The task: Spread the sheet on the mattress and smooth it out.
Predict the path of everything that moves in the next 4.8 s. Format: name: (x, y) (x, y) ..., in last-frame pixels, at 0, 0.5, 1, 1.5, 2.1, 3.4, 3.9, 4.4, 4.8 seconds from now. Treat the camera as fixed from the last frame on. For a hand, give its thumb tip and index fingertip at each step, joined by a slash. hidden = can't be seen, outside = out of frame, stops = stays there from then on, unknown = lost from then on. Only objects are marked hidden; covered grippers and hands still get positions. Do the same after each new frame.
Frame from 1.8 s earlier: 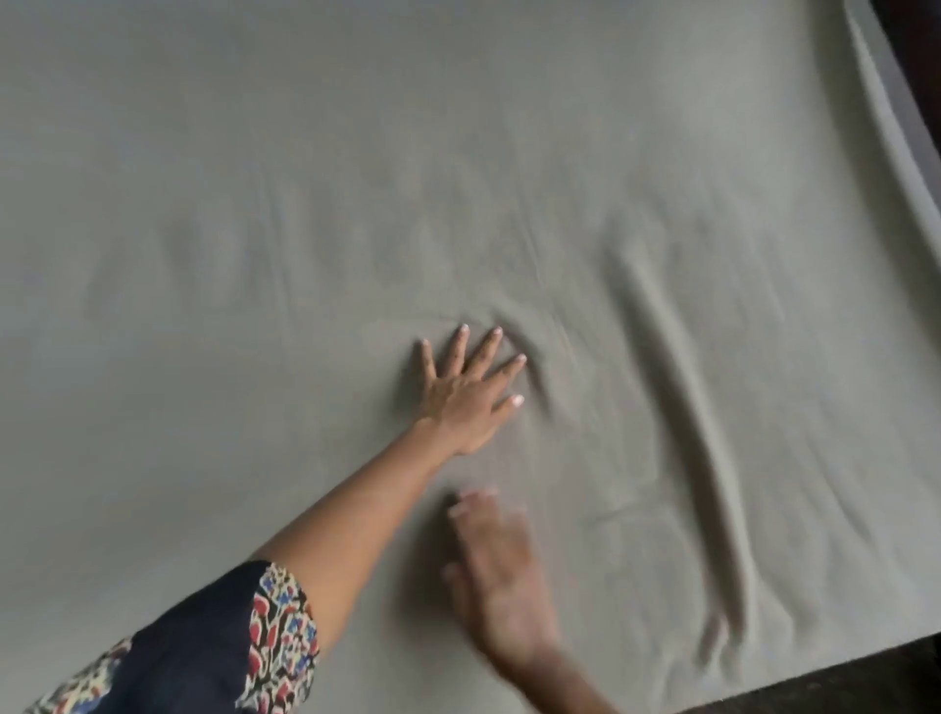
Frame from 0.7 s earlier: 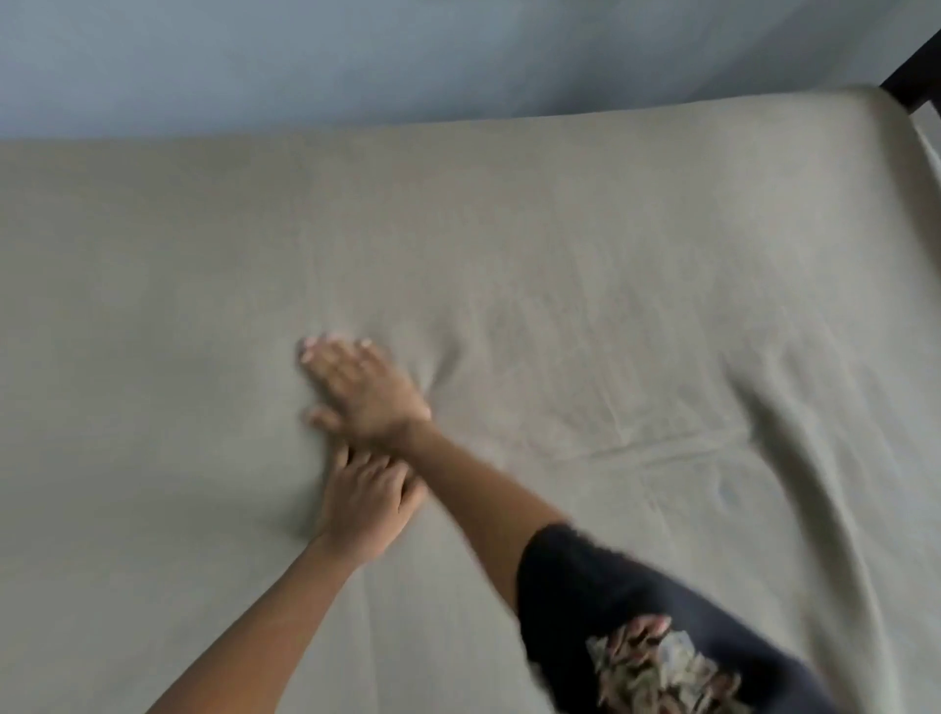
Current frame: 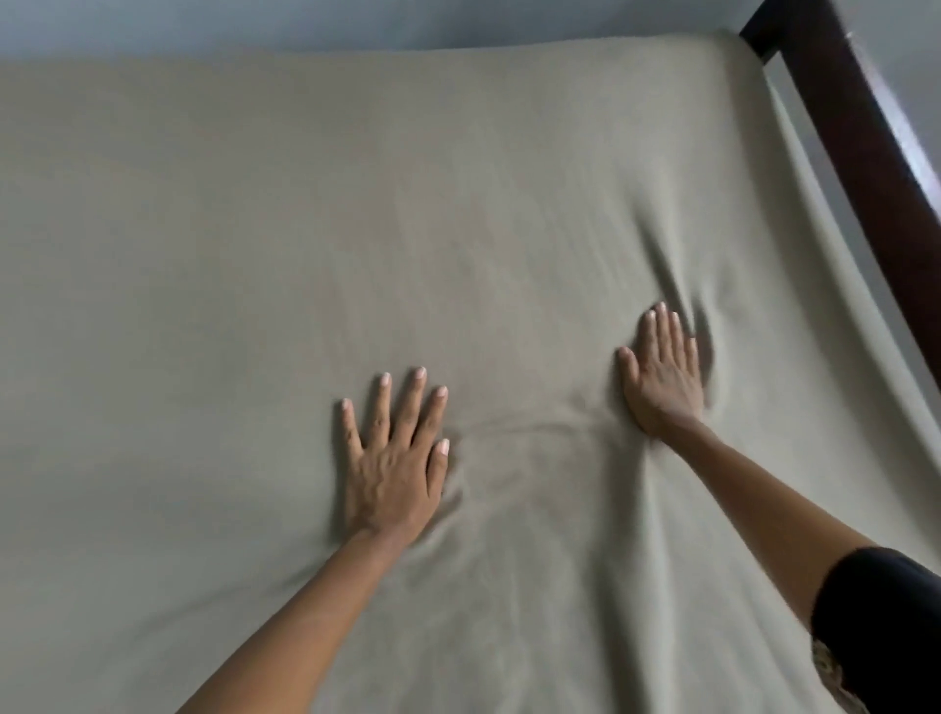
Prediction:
grey-beige bed sheet: (338, 383) (465, 403) (490, 433) (444, 519) (553, 561) (653, 494) (562, 458) (468, 410) (459, 376)
right hand: (623, 344)/(656, 310) (504, 446)/(517, 380) (603, 443)/(646, 397) (703, 576)/(729, 509) (867, 660)/(878, 589) (741, 626)/(702, 556) (807, 430)/(826, 406) (834, 370)/(848, 340) (515, 326)/(499, 282)

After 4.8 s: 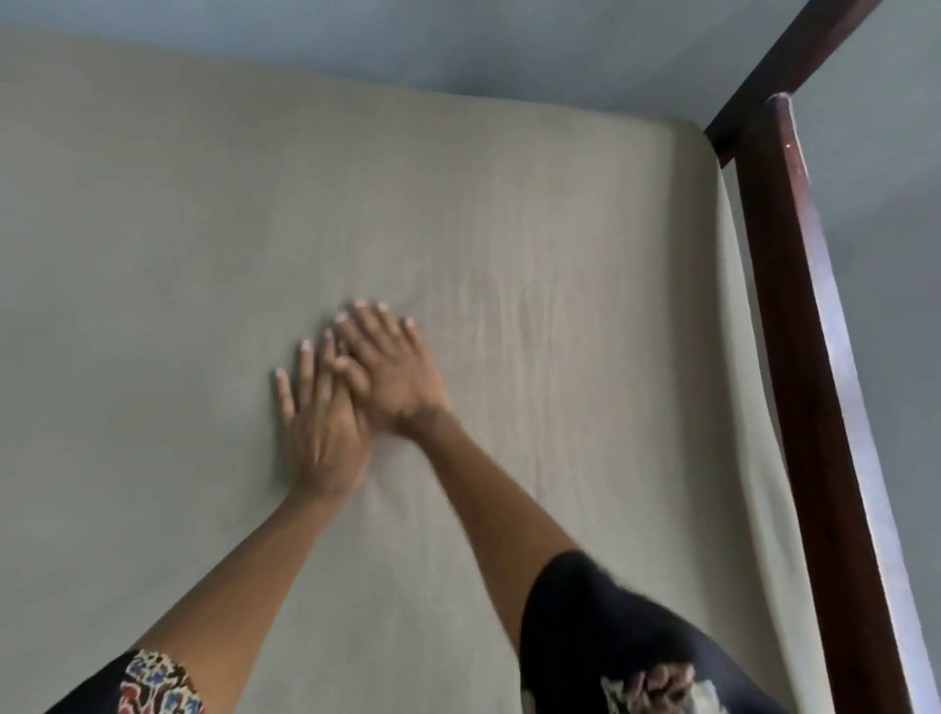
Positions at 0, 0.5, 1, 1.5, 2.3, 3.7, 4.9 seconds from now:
grey-beige bed sheet: (272, 397) (280, 363) (305, 348) (360, 382) outside stops
left hand: (375, 380)/(340, 333) (427, 326)/(411, 295) (430, 326)/(418, 286) (494, 392)/(485, 340) outside unknown
right hand: (344, 362)/(348, 313) (547, 271)/(594, 248) (551, 232)/(580, 198) (685, 399)/(740, 396) outside unknown

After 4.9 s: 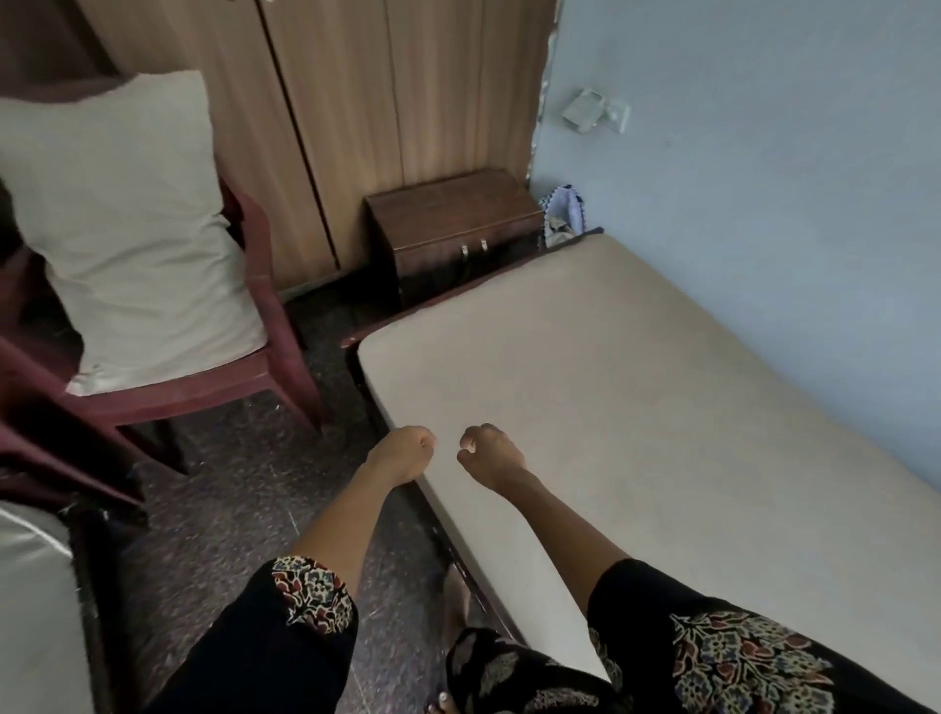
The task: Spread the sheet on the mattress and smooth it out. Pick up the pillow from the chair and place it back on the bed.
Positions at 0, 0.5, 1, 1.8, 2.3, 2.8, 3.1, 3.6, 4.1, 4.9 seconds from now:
beige striped pillow: (135, 236) (135, 236) (135, 236) (135, 236) (136, 220) (146, 221) (138, 220) (163, 255) (217, 325) (399, 513)
left hand: (428, 442)/(433, 445) (323, 386)/(332, 387) (176, 347)/(190, 344) (83, 285)/(95, 293) (70, 255)/(72, 258) (63, 238)/(61, 239) (55, 220)/(63, 239) (71, 200)/(99, 231) (164, 244)/(182, 270) (409, 405)/(400, 428)
right hand: (465, 451)/(462, 447) (363, 381)/(364, 386) (259, 353)/(266, 364) (180, 270)/(174, 264) (189, 230)/(201, 236) (186, 212)/(181, 206) (168, 205)/(173, 205) (204, 218)/(218, 246) (269, 332)/(280, 360) (434, 632)/(437, 643)

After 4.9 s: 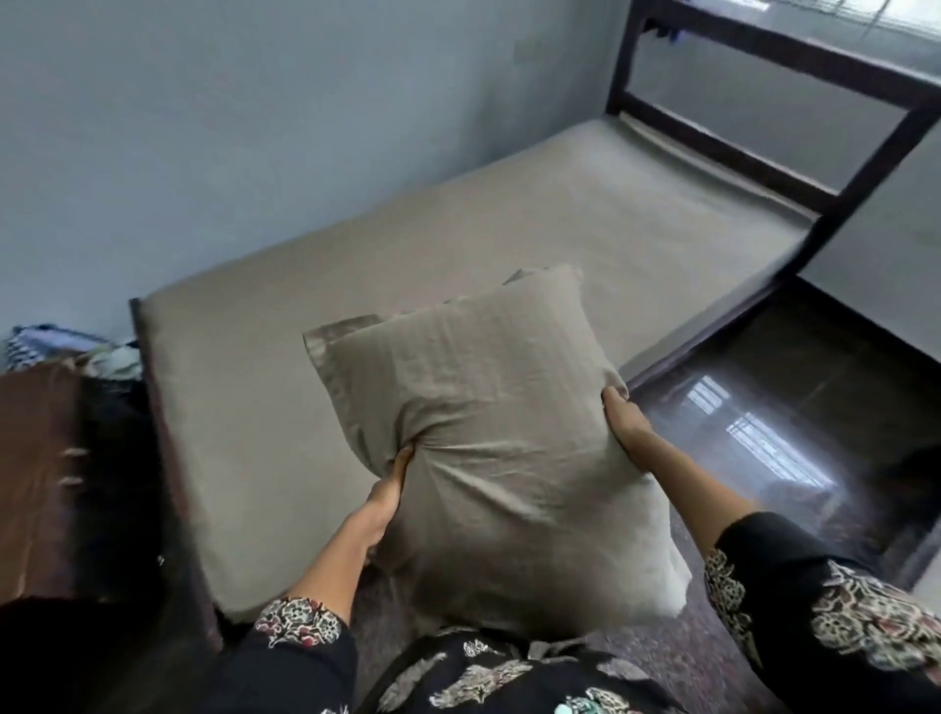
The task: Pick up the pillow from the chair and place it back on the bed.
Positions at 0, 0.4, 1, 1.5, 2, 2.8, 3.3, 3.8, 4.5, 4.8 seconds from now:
beige striped pillow: (507, 456) (586, 393) (681, 327) (734, 258) (750, 204) (754, 190) (711, 163) (682, 166) (669, 197) (675, 193)
left hand: (408, 439)/(411, 478) (509, 340)/(499, 377) (623, 269)/(602, 307) (677, 216)/(656, 255) (700, 170)/(681, 217) (730, 149)/(708, 203) (677, 155)/(665, 163) (648, 148)/(640, 158) (692, 207)/(658, 228) (665, 205)/(658, 231)
right hand: (607, 393)/(603, 410) (701, 343)/(702, 368) (800, 288)/(792, 321) (840, 211)/(834, 243) (846, 143)/(836, 174) (809, 115)/(803, 140) (760, 88)/(755, 110) (719, 114)/(716, 121) (753, 169)/(740, 166) (757, 151)/(759, 156)

